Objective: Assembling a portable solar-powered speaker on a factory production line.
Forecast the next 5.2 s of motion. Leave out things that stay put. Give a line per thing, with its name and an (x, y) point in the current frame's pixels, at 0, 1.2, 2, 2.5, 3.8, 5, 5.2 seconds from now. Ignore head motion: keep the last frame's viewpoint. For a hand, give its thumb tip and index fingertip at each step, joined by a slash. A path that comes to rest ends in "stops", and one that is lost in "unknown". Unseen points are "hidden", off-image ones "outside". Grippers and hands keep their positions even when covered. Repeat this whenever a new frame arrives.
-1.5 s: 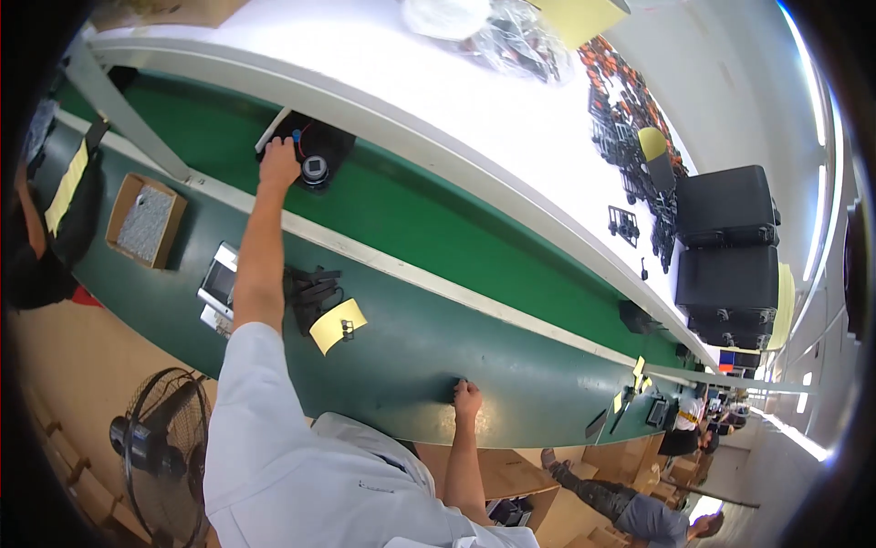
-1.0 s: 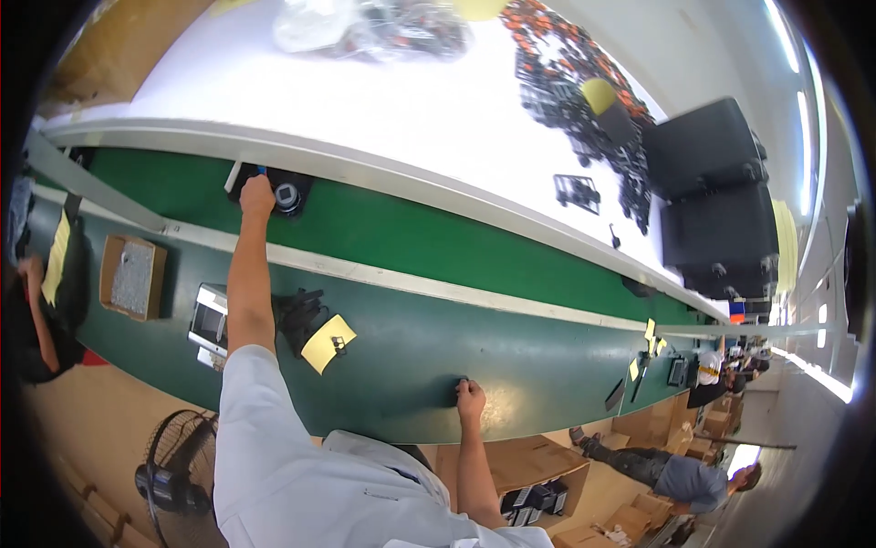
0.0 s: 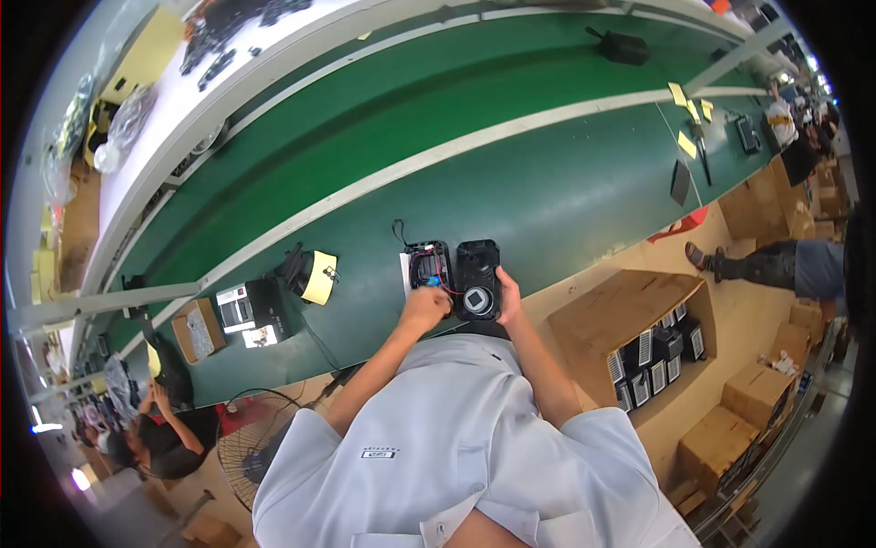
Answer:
left hand: (444, 296)/(443, 297) (435, 253)/(439, 249) (442, 271)/(449, 265) (432, 283)/(434, 260) (442, 280)/(428, 251) (431, 248)/(435, 241) (432, 248)/(435, 242)
right hand: (499, 264)/(473, 264) (505, 253)/(480, 250) (477, 258)/(484, 249) (456, 267)/(484, 246) (438, 278)/(472, 245) (444, 281)/(462, 239) (445, 282)/(462, 240)

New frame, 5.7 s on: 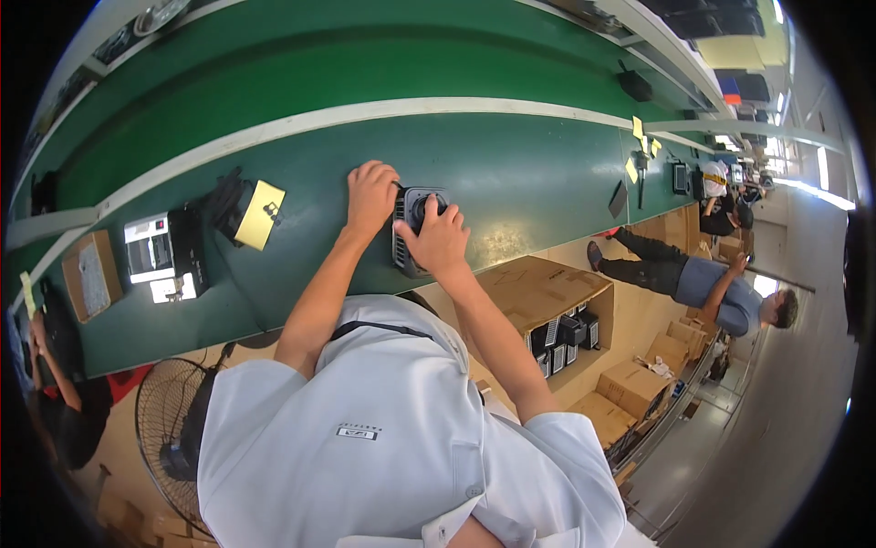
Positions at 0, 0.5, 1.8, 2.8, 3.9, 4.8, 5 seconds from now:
black solar speaker with wrist strap: (419, 230) (415, 224) (395, 230) (400, 237) (419, 243) (408, 231) (404, 229)
left hand: (393, 183)/(395, 176) (386, 222)/(369, 212) (361, 228)/(355, 233) (387, 194)/(377, 209) (388, 214)/(383, 224) (401, 201)/(384, 209) (414, 195)/(398, 201)
right hand: (403, 226)/(438, 195) (461, 199)/(458, 205) (427, 173)/(425, 177) (412, 225)/(421, 226) (453, 219)/(450, 219) (444, 233)/(433, 225) (435, 238)/(434, 207)

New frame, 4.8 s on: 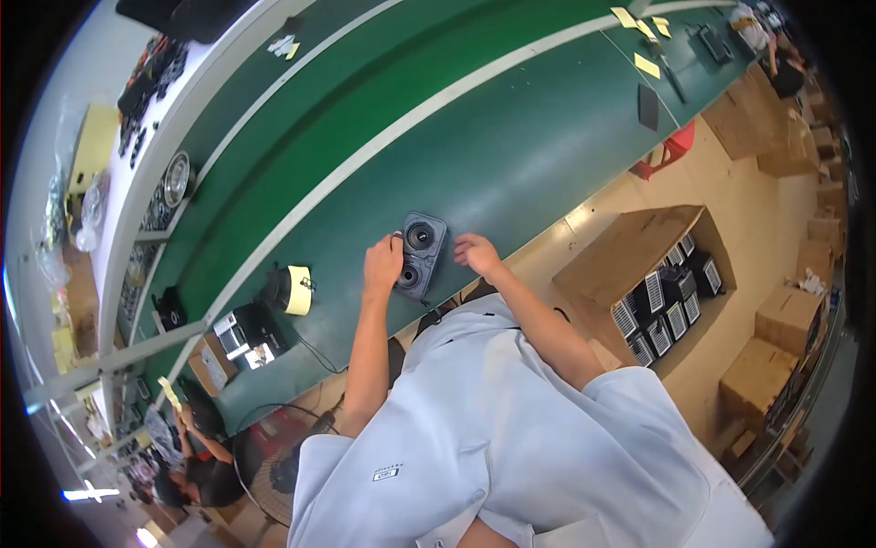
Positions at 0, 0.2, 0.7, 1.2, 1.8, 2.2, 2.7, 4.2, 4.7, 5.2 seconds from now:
black solar speaker with wrist strap: (418, 255) (416, 254) (430, 254) (435, 249) (430, 257) (436, 263) (438, 259) (380, 364) (378, 370) (391, 364)
left hand: (392, 234)/(391, 245) (401, 224)/(399, 234) (419, 228)/(412, 238) (426, 234)/(419, 243) (385, 254)/(391, 259) (391, 258)/(396, 264) (388, 258)/(395, 261) (434, 378)/(336, 338) (437, 393)/(336, 343) (425, 387)/(341, 334)
right hand: (465, 239)/(456, 236) (456, 248)/(444, 221) (452, 227)/(433, 214) (441, 219)/(444, 220) (451, 221)/(459, 229) (455, 223)/(459, 225) (440, 237)/(455, 221) (418, 404)/(359, 304) (382, 357)/(357, 315) (376, 310)/(377, 312)

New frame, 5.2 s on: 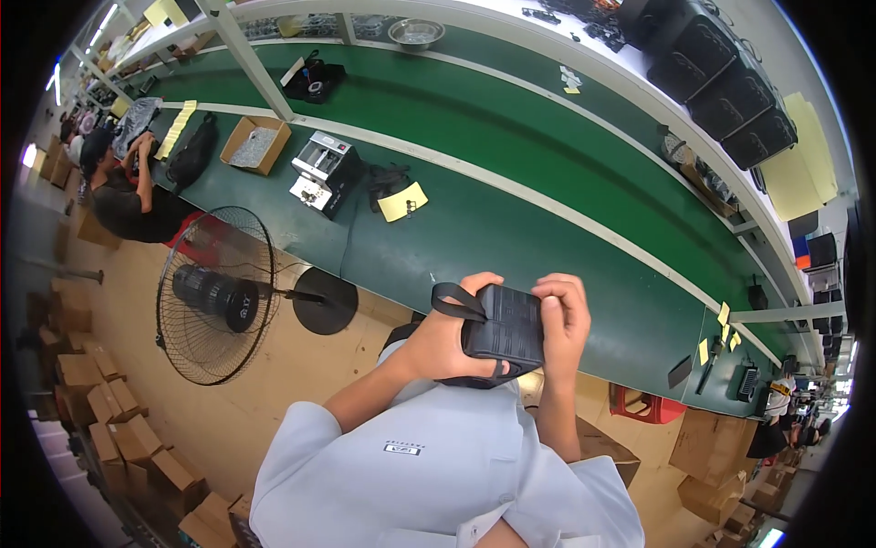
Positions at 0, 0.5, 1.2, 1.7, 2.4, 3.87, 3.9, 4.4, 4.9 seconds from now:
black solar speaker with wrist strap: (502, 333) (497, 328) (540, 332) (547, 331) (496, 320) (476, 288) stops
left hand: (502, 370)/(496, 278) (522, 345)/(507, 287) (557, 342)/(548, 291) (568, 347)/(562, 298) (508, 330)/(514, 318) (486, 323)/(508, 296) stops
right hand: (548, 296)/(536, 296) (516, 318)/(524, 311) (562, 301)/(564, 301) (570, 310)/(567, 312) (528, 300)/(525, 306) (508, 319)/(509, 315) stops

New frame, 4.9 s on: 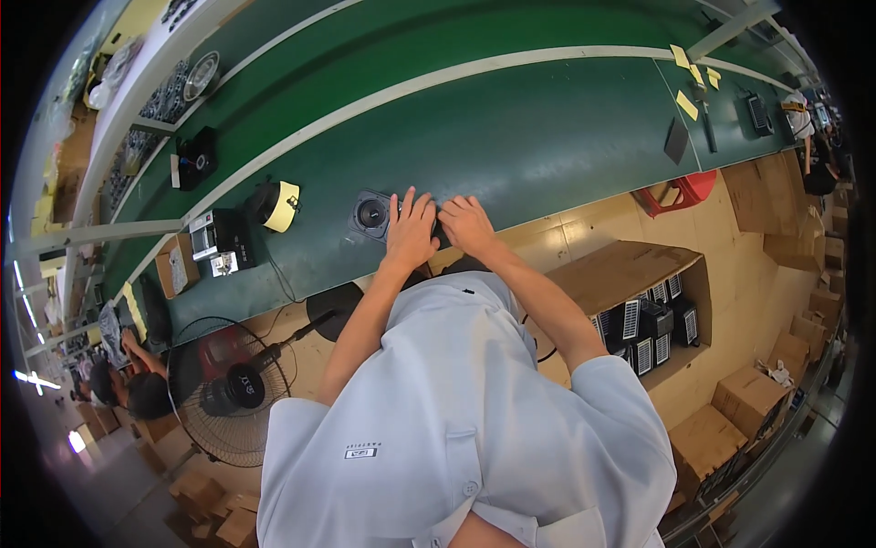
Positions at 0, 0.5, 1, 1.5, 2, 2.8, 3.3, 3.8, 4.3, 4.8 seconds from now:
black solar speaker with wrist strap: (391, 219) (392, 219) (396, 226) (403, 229) (406, 235) (435, 251) (431, 250) (424, 249) (424, 231) (401, 226)
left hand: (435, 239)/(433, 204) (437, 240)/(434, 203) (391, 198)/(386, 190) (385, 206)/(382, 203) (401, 262)/(383, 211) unknown
right hand: (444, 225)/(443, 221) (453, 218)/(451, 209) (452, 220)/(456, 223) (421, 217)/(431, 222) (420, 256)/(426, 203) (464, 198)/(435, 200) (451, 194)/(424, 197) (447, 192)/(420, 197) (450, 174)/(435, 172) (398, 229)/(400, 205)

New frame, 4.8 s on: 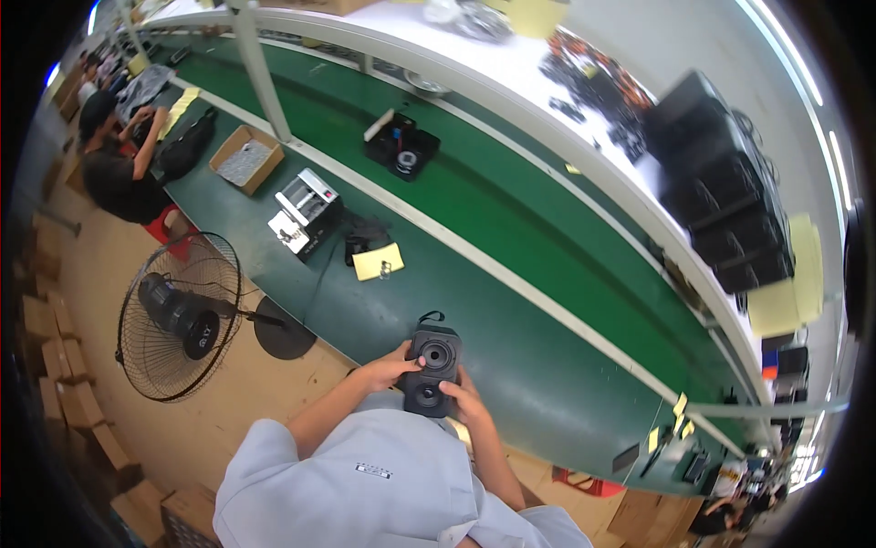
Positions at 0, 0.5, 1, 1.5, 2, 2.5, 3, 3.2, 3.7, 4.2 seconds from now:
black solar speaker with wrist strap: (431, 371) (516, 226) (533, 241) stops
black solar speaker with wrist strap: (401, 145) (401, 145) (403, 149) (415, 208) (462, 338) (468, 346) (474, 346) (475, 346) (478, 347) (491, 348)
left hand: (427, 364)/(425, 342) (395, 188)/(388, 171) (399, 175)/(397, 169) (423, 247)/(419, 246) (462, 357)/(458, 355) (457, 329)/(460, 322) (465, 318)/(468, 316) (471, 322)/(474, 318) (471, 324)/(472, 321) (469, 318)/(474, 314)
right hand: (440, 382)/(445, 359) (515, 248)/(532, 211) (506, 265)/(528, 238) (472, 309)/(466, 306) (508, 345)/(481, 339) (508, 348)/(487, 342) (506, 353)/(483, 347) (505, 354)/(481, 348) (503, 360)/(483, 351) (522, 359)/(508, 346)

